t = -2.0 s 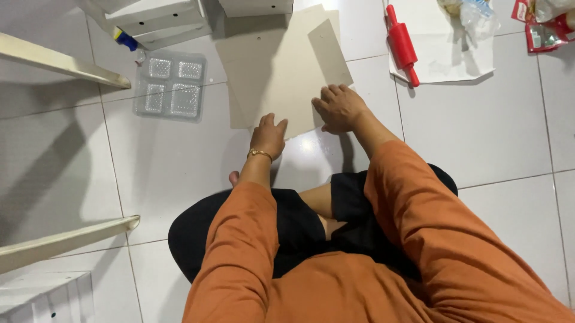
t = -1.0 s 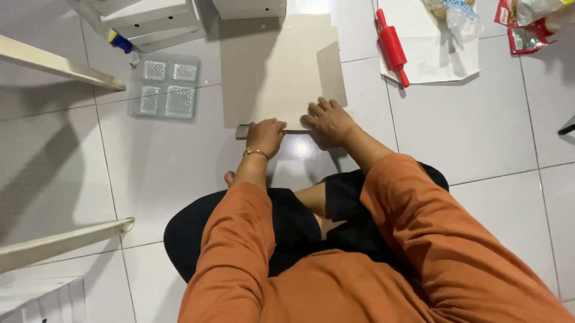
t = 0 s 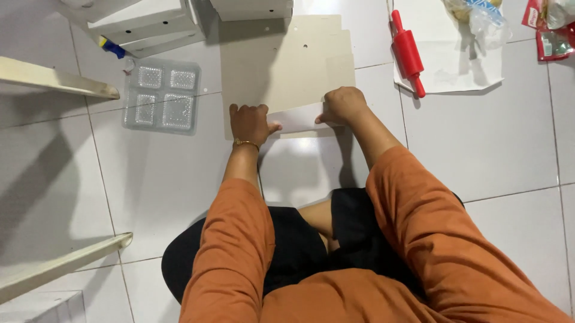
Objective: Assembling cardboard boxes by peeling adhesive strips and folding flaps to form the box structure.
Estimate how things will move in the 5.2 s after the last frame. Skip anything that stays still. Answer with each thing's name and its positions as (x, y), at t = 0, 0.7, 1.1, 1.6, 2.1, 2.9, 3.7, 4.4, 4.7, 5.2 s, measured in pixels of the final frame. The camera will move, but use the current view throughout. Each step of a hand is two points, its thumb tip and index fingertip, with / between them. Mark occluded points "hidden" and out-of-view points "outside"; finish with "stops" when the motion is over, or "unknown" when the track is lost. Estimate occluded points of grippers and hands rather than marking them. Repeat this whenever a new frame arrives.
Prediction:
left hand: (281, 125)/(264, 117) (289, 134)/(294, 114) (291, 141)/(292, 118) (279, 150)/(270, 129) (271, 151)/(258, 130) (257, 158)/(254, 131) (254, 160)/(253, 131) (257, 162)/(267, 131) (255, 161)/(267, 131) (255, 150)/(266, 129)
right hand: (318, 121)/(329, 106) (296, 137)/(291, 120) (289, 157)/(296, 127) (308, 153)/(320, 124) (322, 148)/(338, 121) (279, 156)/(284, 126) (280, 161)/(284, 129) (294, 153)/(299, 131) (313, 148)/(319, 127) (342, 111)/(359, 101)

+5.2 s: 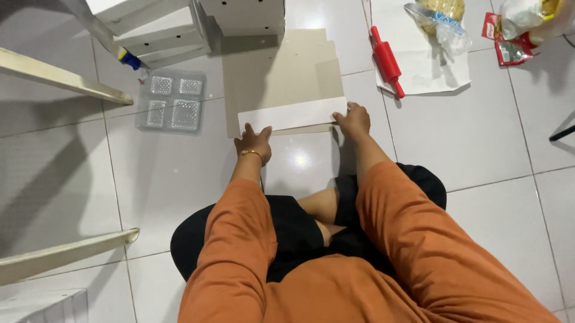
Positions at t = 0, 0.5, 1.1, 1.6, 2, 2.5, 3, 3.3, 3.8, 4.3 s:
die-cut cardboard box blank: (287, 88) (281, 83) (295, 102) (308, 101) (298, 105) (294, 101) stops
left hand: (258, 147)/(268, 129) (335, 103)/(301, 81) (257, 129)/(267, 130) (256, 144)/(263, 122) (292, 164)/(297, 127) (278, 151)/(283, 133) (276, 136)/(274, 136) (278, 128)/(272, 125) (275, 124)/(261, 113) (288, 140)/(299, 125)
right hand: (335, 113)/(350, 105) (313, 137)/(315, 144) (338, 98)/(434, 27) (321, 131)/(315, 124) (311, 141)/(310, 136) (327, 149)/(316, 124) (327, 129)/(326, 129) (328, 124)/(331, 121) (322, 119)/(334, 101) (323, 124)/(325, 102)

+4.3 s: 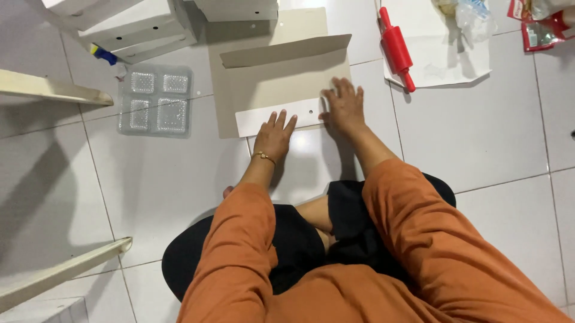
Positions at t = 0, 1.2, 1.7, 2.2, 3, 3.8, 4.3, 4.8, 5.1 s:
die-cut cardboard box blank: (289, 86) (287, 82) (286, 82) (286, 83) (283, 82) (303, 116) (292, 120) (302, 89) (331, 72)
left hand: (284, 135)/(295, 118) (266, 151)/(262, 130) (252, 150)/(248, 131) (253, 152)/(248, 134) (299, 132)/(293, 99) (287, 132)/(261, 90) (277, 136)/(246, 92) (266, 138)/(255, 136) (271, 132)/(262, 143)
right hand: (322, 117)/(323, 92) (314, 147)/(321, 120) (325, 143)/(338, 118) (323, 147)/(338, 117) (334, 121)/(335, 116) (296, 130)/(309, 80) (283, 140)/(281, 113) (381, 153)/(429, 77) (378, 112)/(517, 62)

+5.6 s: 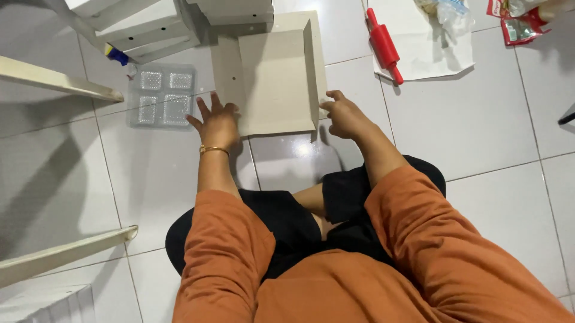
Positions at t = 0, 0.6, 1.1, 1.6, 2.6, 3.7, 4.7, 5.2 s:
die-cut cardboard box blank: (274, 83) (275, 83) (279, 87) (265, 89) (266, 89) (268, 89) (267, 93) (290, 104)
left hand: (231, 132)/(235, 110) (294, 132)/(296, 133) (287, 146)/(284, 132) (295, 131)/(291, 123) (301, 124)/(293, 125) (293, 127)/(292, 124) (299, 127)/(303, 124) (288, 153)/(289, 158)
right hand: (338, 130)/(324, 108) (322, 131)/(321, 124) (332, 110)/(333, 111) (309, 111)/(313, 117) (311, 122)/(322, 112) (319, 123)/(330, 110) (321, 95)/(338, 85) (329, 105)/(331, 98)

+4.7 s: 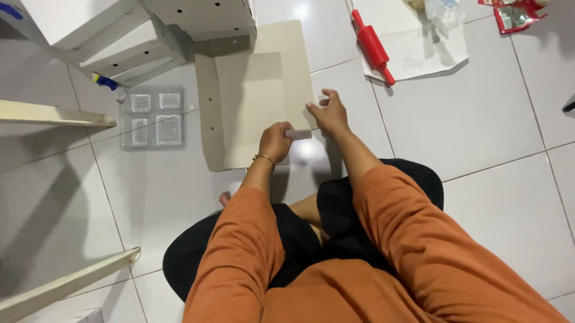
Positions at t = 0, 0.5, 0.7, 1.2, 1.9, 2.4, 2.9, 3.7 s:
die-cut cardboard box blank: (254, 106) (279, 115) (280, 123) (272, 108) (287, 87) (314, 92) (326, 97) (327, 94)
left hand: (289, 137)/(293, 134) (280, 165)/(281, 169) (245, 153)/(245, 156) (293, 160)/(287, 137) (267, 148)/(272, 145) (290, 149)/(293, 151) (280, 145)/(282, 140) (283, 133)/(273, 135)
right hand: (308, 104)/(325, 92) (319, 113)/(320, 105) (314, 114)/(322, 103) (315, 114)/(326, 107) (293, 146)/(289, 119) (294, 147)/(300, 147) (291, 140)/(291, 141) (293, 132)/(299, 133)

